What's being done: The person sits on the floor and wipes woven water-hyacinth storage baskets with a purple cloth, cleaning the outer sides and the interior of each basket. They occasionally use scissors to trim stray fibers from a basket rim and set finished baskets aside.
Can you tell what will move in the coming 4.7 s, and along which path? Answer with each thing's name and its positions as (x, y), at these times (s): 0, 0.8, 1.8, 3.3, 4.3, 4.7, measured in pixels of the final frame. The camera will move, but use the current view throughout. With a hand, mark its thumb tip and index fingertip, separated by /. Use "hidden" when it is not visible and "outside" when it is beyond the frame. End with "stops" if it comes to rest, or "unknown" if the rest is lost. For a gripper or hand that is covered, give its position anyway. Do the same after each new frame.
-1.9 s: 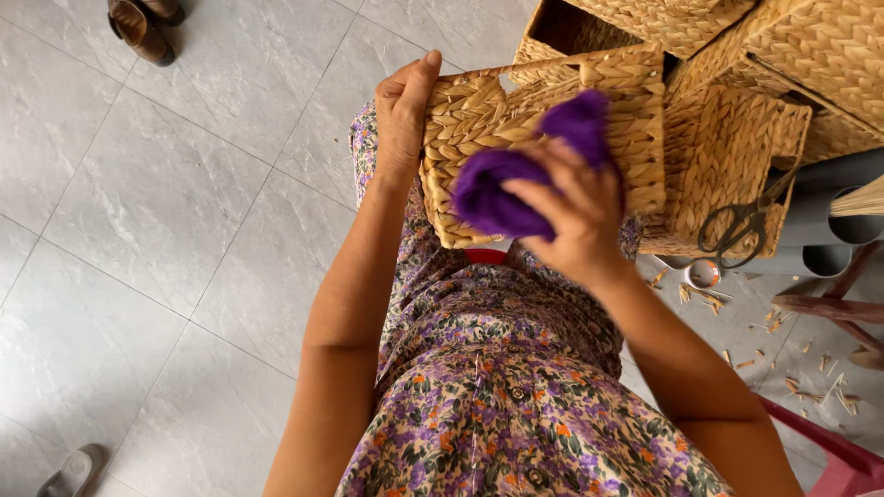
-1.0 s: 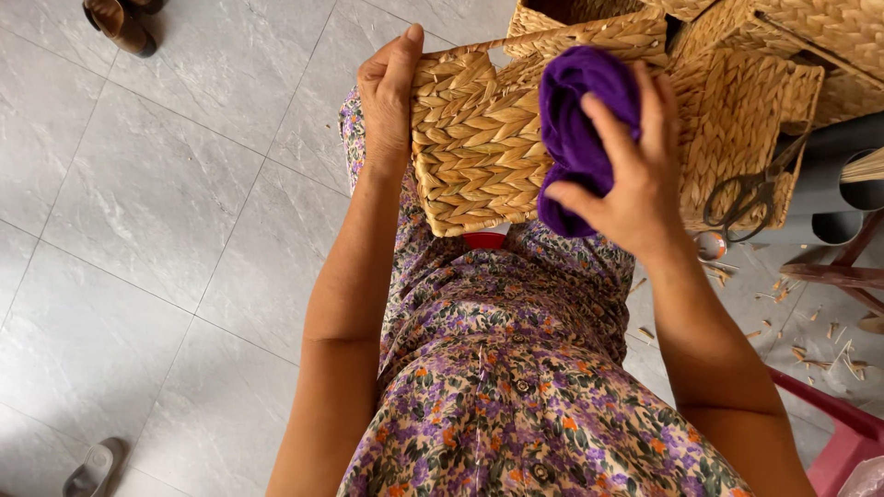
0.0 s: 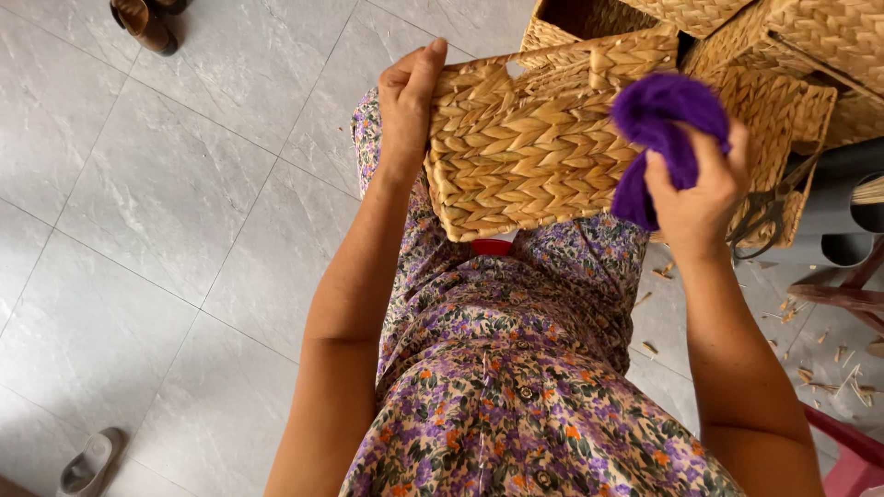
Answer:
woven rectangular basket: (550, 135) (561, 126) (568, 47) (549, 96) stops
purple cloth: (663, 138) (719, 137) (780, 133) (427, 60) (454, 101) (682, 58)
left hand: (436, 43)/(441, 89) (490, 37)/(486, 51) (303, 54)/(334, 77) outside/(372, 5) outside outside
right hand: (654, 148)/(670, 124) (694, 160)/(719, 137) (841, 74)/(813, 35) (424, 122)/(413, 87) (444, 145)/(437, 118) (650, 89)/(662, 61)

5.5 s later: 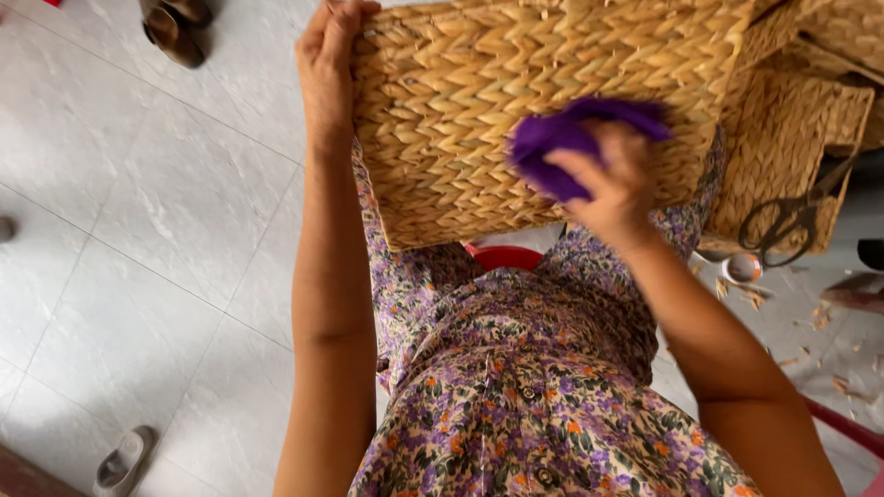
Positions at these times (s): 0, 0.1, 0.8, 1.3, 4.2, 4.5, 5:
woven rectangular basket: (539, 110) (536, 123) (525, 114) (524, 126) hidden (531, 109) (531, 123)
purple cloth: (573, 141) (685, 135) (431, 205) (602, 104) (638, 133) (410, 206) (669, 143)
left hand: (341, 8)/(362, 28) (342, 14)/(352, 34) (326, 14)/(353, 26) (316, 16)/(352, 26) unknown
right hand: (555, 175)/(558, 154) (650, 170)/(656, 142) (420, 245)/(414, 226) (548, 150)/(557, 120) (604, 174)/(601, 163) (414, 261)/(394, 245) (645, 170)/(657, 138)

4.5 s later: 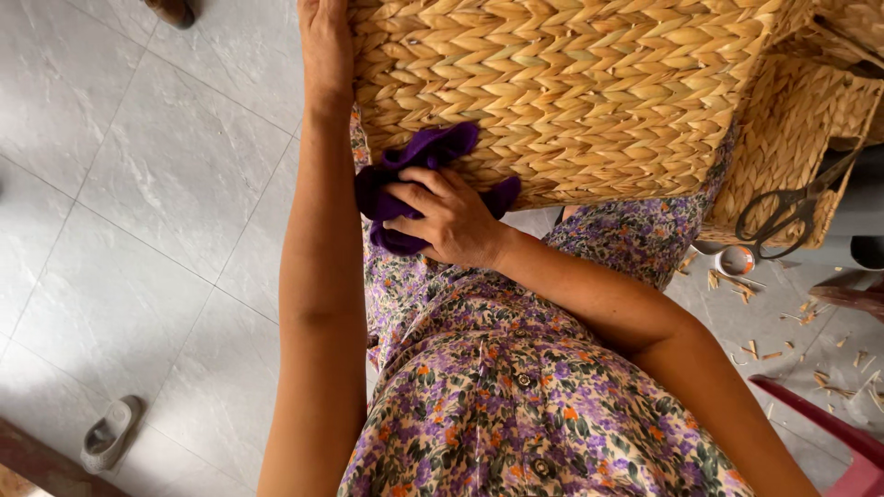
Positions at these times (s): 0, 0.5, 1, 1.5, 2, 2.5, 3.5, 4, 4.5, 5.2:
woven rectangular basket: (546, 83) (546, 98) (541, 88) (551, 86) (566, 88) (549, 86) (564, 63) (560, 71) (557, 78) (560, 84)
purple cloth: (414, 182) (690, 125) (420, 124) (713, 31) (435, 21) (686, 27) (574, 95) (541, 144) (495, 142) (682, 51)
right hand: (417, 239)/(397, 221) (662, 153)/(678, 119) (404, 180)/(388, 152) (709, 45)/outside (413, 80)/(401, 41) (627, 81)/(641, 25) (530, 145)/(534, 118) (527, 190)/(526, 168) (452, 214)/(453, 184) (628, 102)/(643, 62)

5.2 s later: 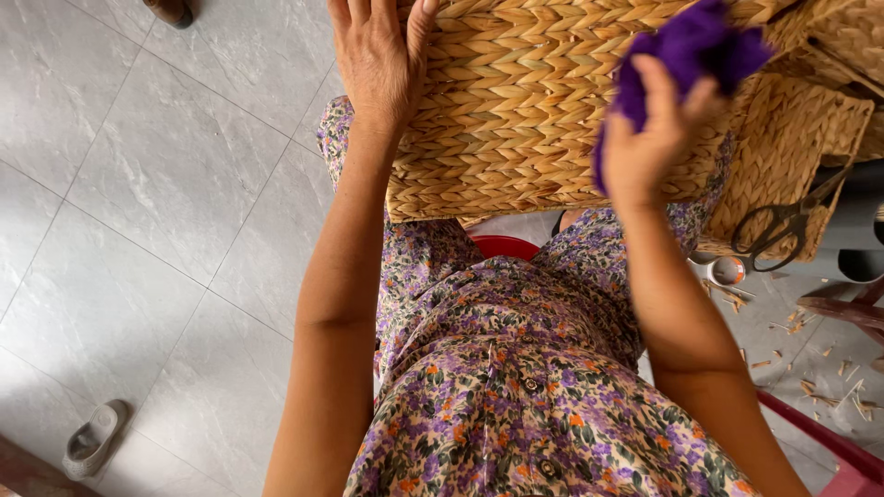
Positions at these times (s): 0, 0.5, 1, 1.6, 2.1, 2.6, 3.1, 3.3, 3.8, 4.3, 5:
woven rectangular basket: (559, 97) (553, 91) (559, 93) (556, 108) (572, 115) (562, 146) (567, 90) (564, 90) (531, 107) (549, 107) (564, 107)
purple cloth: (677, 69) (556, 67) (544, 39) (638, 98) (766, 167) (856, 95) (847, 120) (832, 130) (752, 186) (484, 118) (599, 140)
left hand: (432, 2)/outside (423, 0)/outside (422, 4)/outside (408, 1)/outside (367, 172)/(378, 134) (328, 84)/(351, 98) (356, 54)/(337, 44) (333, 43)/(319, 46) (315, 88)/(296, 88) (354, 95)/(338, 64) (374, 112)/(358, 76)
right hand: (624, 115)/(640, 78) (564, 81)/(554, 46) (487, 89)/(493, 49) (629, 107)/(640, 71) (834, 48)/(835, 29) (830, 109)/(827, 93) (842, 133)/(835, 126) (833, 127)/(823, 128) (790, 144)/(783, 142) (477, 152)/(472, 107) (584, 169)/(590, 146)

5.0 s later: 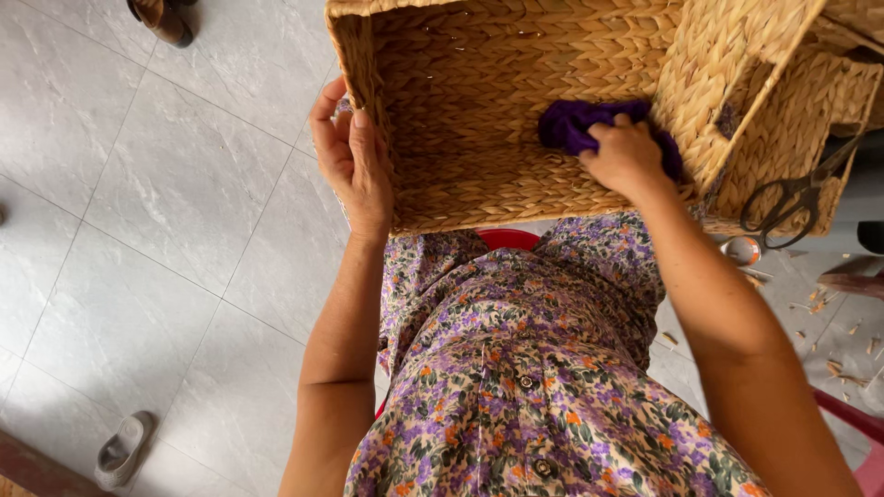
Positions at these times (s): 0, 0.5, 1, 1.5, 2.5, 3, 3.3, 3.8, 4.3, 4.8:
woven rectangular basket: (552, 97) (535, 102) (548, 101) (532, 82) (545, 97) (543, 114) (543, 106) (549, 96) (553, 93) (541, 89)
purple cloth: (597, 128) (449, 165) (539, 142) (600, 113) (505, 154) (481, 165) (491, 162) (500, 155) (596, 133) (434, 176)
left hand: (361, 115)/(344, 80) (346, 110)/(333, 80) (353, 108)/(350, 107) (283, 100)/(322, 129) (351, 124)/(378, 144) (356, 137)/(383, 155) (356, 136)/(382, 154) (357, 125)/(384, 143) (362, 126)/(388, 145) (354, 124)/(381, 139)
right hand: (583, 158)/(588, 135) (448, 201)/(454, 181) (493, 175)/(506, 162) (632, 117)/(625, 97) (506, 172)/(512, 159) (447, 193)/(455, 187) (490, 190)/(501, 180) (470, 184)/(487, 186) (584, 160)/(598, 156) (410, 217)/(417, 190)

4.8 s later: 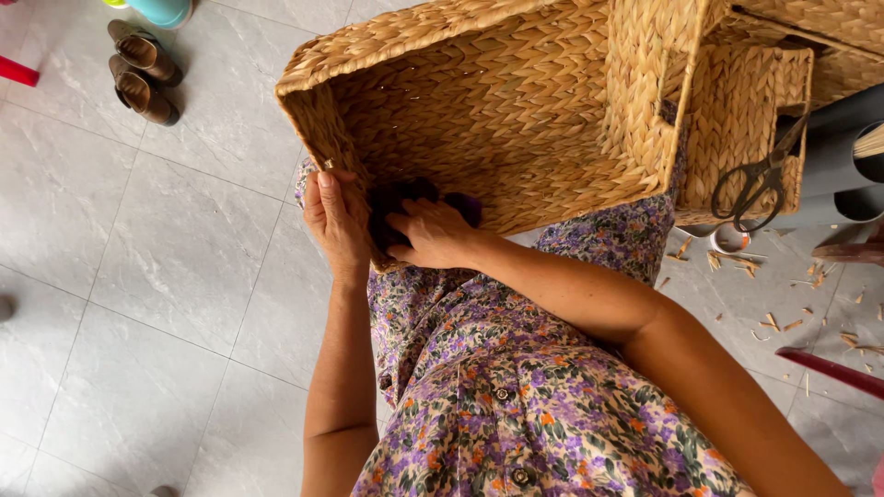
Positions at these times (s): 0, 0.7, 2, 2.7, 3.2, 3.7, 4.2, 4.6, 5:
woven rectangular basket: (490, 117) (492, 118) hidden (459, 116) (472, 115) (478, 117) (485, 106) (481, 102) (482, 98)
purple cloth: (412, 210) (439, 197) (520, 169) (531, 173) (504, 169) (463, 189) (508, 171) (521, 154) (470, 197)
left hand: (322, 175)/(351, 184) (348, 175)/(346, 155) unknown
right hand: (394, 252)/(397, 225) (428, 230)/(437, 213) (522, 212)/(523, 182) (517, 214)/(524, 190) (504, 206)/(500, 178) (449, 234)/(449, 207) (483, 214)/(489, 191) (521, 188)/(522, 161) (455, 237)/(456, 214)

